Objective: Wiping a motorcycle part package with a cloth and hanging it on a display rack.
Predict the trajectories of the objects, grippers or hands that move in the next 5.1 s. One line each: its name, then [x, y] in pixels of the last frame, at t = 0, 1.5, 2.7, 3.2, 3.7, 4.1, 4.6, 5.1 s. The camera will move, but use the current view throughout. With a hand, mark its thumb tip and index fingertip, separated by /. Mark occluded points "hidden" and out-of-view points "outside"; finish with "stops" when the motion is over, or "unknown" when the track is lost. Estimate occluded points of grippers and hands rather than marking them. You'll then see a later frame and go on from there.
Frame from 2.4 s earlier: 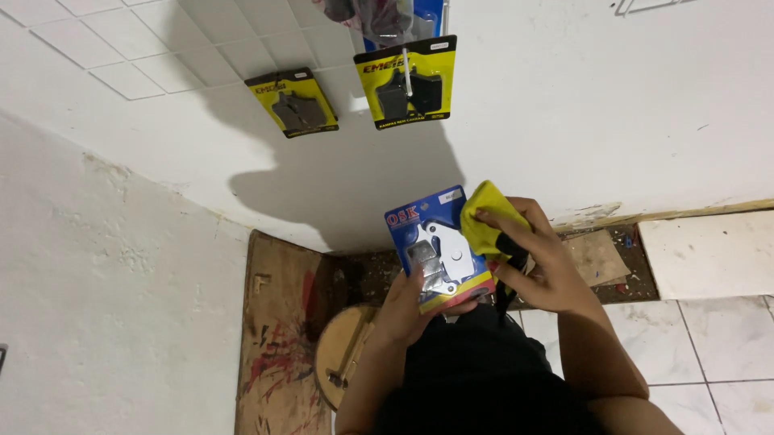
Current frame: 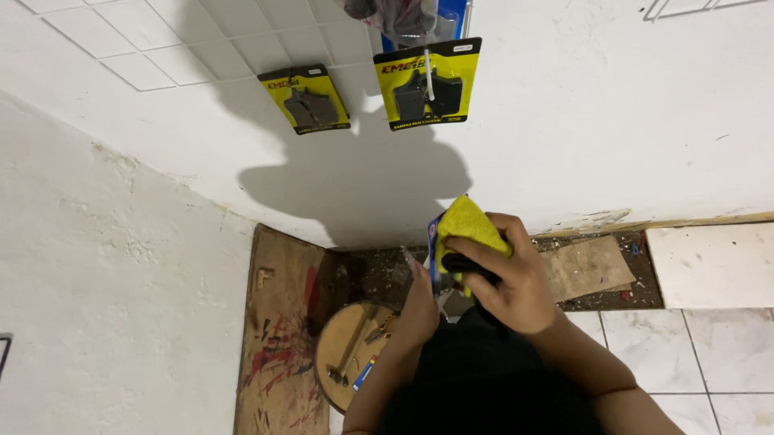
blue brake pad package: [435, 250] [440, 243] [429, 255] [443, 258] [437, 246] [440, 248] [445, 233] [452, 233]
yellow and black cloth: [469, 236] [470, 243] [470, 251] [470, 262] [470, 253] [485, 253] [496, 252] [508, 246]
left hand: [439, 279]/[438, 254] [434, 264]/[443, 224] [422, 292]/[427, 253] [430, 296]/[439, 243] [430, 292]/[435, 268] [420, 279]/[434, 275] [420, 255]/[448, 253] [429, 259]/[465, 246]
right hand: [461, 272]/[448, 247] [467, 279]/[454, 257] [469, 293]/[449, 260] [469, 304]/[448, 270] [466, 286]/[448, 260] [493, 277]/[471, 262] [499, 284]/[484, 253] [510, 278]/[497, 250]

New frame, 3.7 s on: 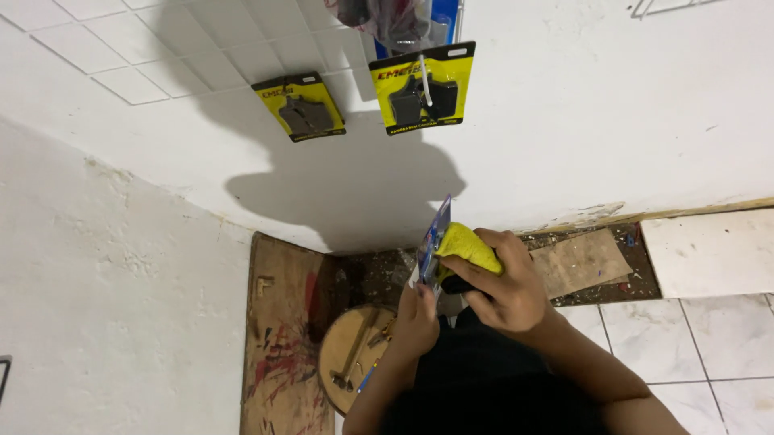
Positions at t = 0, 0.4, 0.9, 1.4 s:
blue brake pad package: [433, 248] [436, 249] [440, 234] [448, 234]
yellow and black cloth: [466, 254] [481, 253] [492, 252] [503, 245]
left hand: [428, 293]/[432, 269] [418, 281]/[432, 276] [416, 257]/[444, 254] [426, 261]/[461, 246]
right hand: [464, 287]/[445, 262] [489, 276]/[468, 262] [496, 284]/[480, 253] [506, 276]/[492, 250]

